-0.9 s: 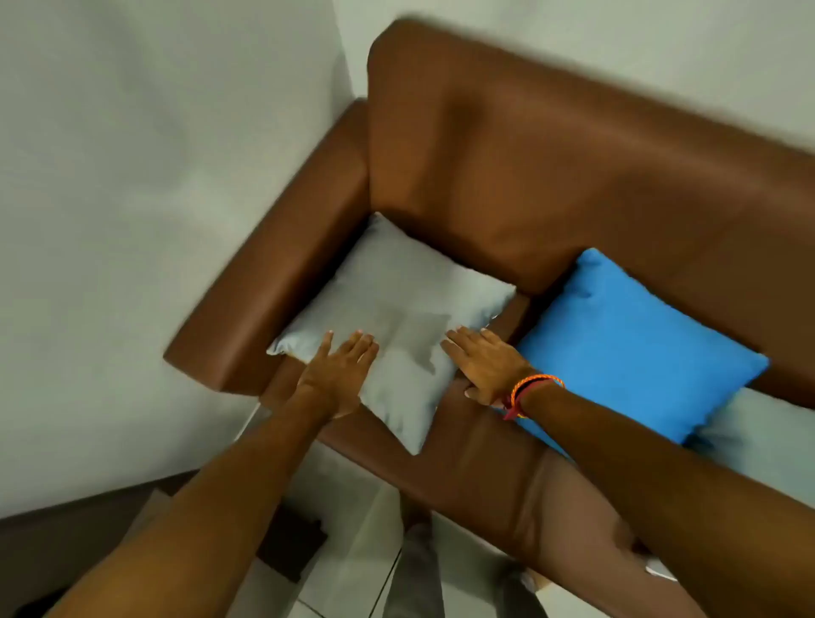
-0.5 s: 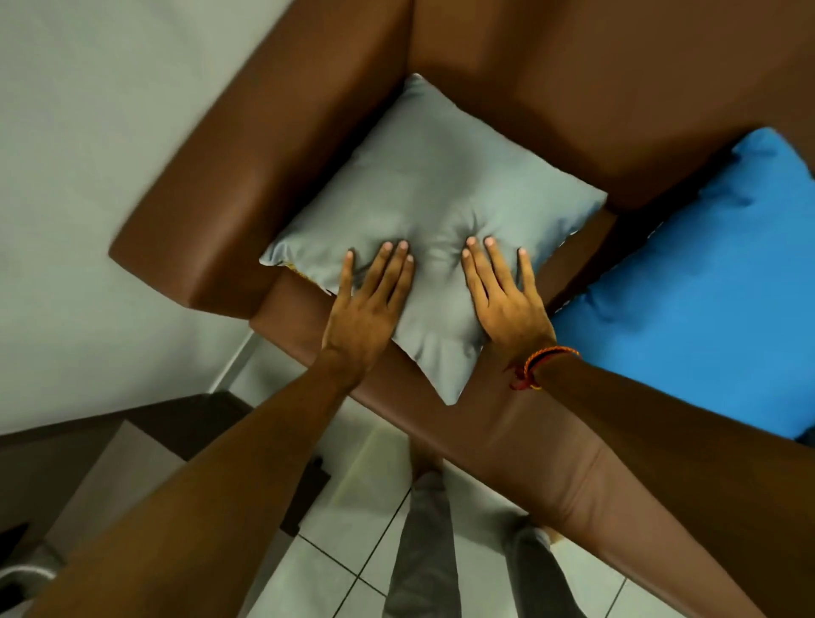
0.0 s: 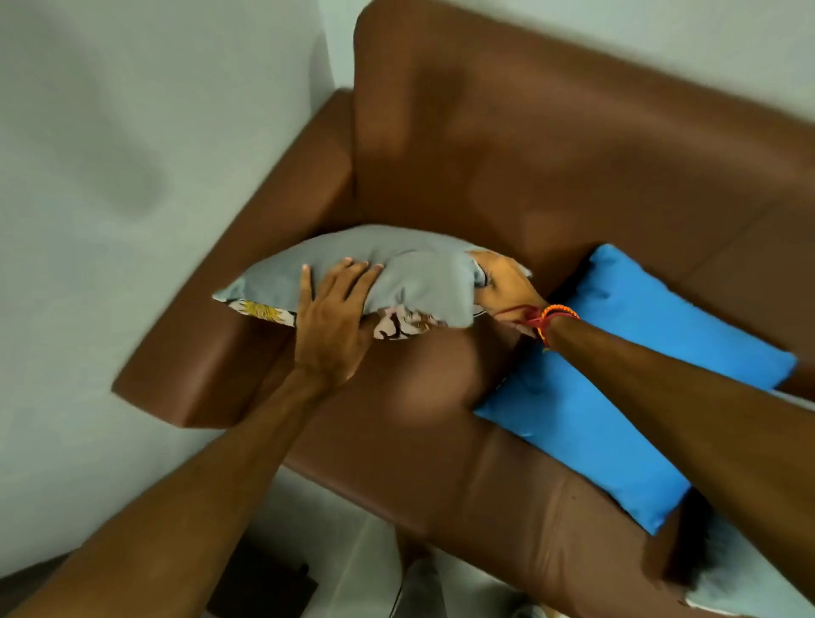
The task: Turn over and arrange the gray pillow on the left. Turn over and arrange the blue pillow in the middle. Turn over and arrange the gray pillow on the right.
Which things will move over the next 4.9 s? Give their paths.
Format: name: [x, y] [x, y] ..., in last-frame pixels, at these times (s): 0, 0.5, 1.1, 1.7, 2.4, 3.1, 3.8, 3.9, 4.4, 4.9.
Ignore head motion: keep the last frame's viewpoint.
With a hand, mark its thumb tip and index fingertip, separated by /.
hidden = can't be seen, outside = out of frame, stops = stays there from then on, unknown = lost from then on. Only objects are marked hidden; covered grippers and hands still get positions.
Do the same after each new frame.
gray and cream floral pillow: [379, 274] [473, 212] [476, 210] [487, 216] stops
blue patterned pillow: [624, 389] [624, 389] [624, 389] [642, 378] [657, 416] [717, 293] [679, 295] [686, 301] [648, 294] [648, 294]
gray and cream floral pillow: [758, 561] [758, 561] [758, 561] [758, 561] [758, 561] [758, 561] [758, 561] [758, 561] [805, 509] outside
left hand: [386, 303]/[369, 266] [448, 125]/[434, 158] [475, 165]/[449, 131] [595, 471]/[617, 412] [677, 509]/[658, 430] outside/[749, 232] [774, 233]/[716, 235] outside/[769, 222] [718, 495]/[811, 489] [800, 556]/outside
right hand: [462, 287]/[459, 277] [525, 135]/[533, 170] [573, 222]/[581, 192] [725, 439]/[690, 414] [772, 456]/[729, 425] outside outside outside outside outside

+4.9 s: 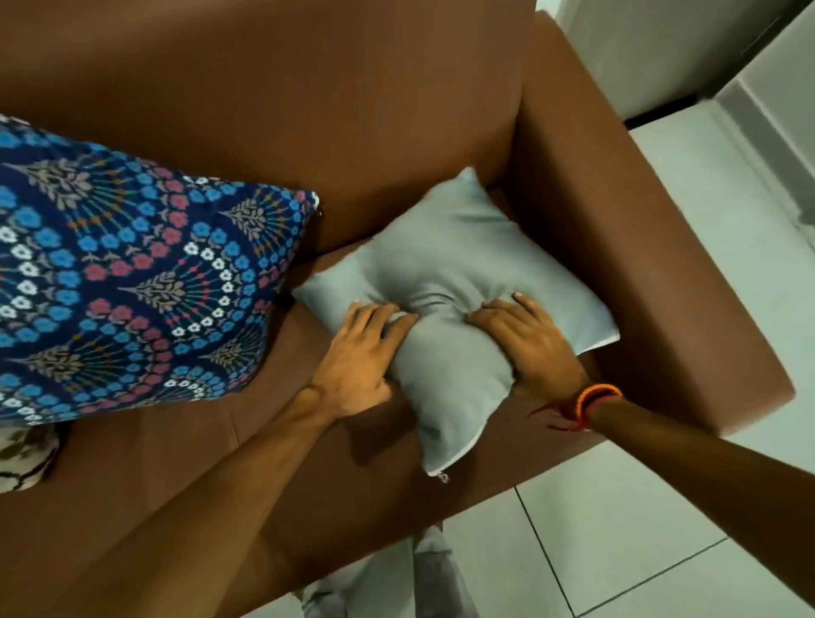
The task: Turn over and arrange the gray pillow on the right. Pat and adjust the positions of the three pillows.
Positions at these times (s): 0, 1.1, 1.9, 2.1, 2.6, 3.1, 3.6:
gray and cream floral pillow: [25, 456] [25, 456] [25, 456] [25, 456] [25, 456] [25, 456] outside
blue patterned pillow: [127, 280] [127, 280] [127, 280] [127, 280] [103, 271] [30, 282] outside
gray and cream floral pillow: [452, 306] [442, 153] [450, 149] [466, 139] [450, 167] [450, 167] hidden
left hand: [392, 379]/[404, 315] [409, 103]/[349, 107] [418, 107]/[405, 42] [316, 110]/[289, 48] outside outside outside
right hand: [485, 364]/[471, 318] [518, 80]/[535, 81] [466, 56]/outside [447, 34]/outside [29, 228]/outside [1, 173]/[16, 92] outside

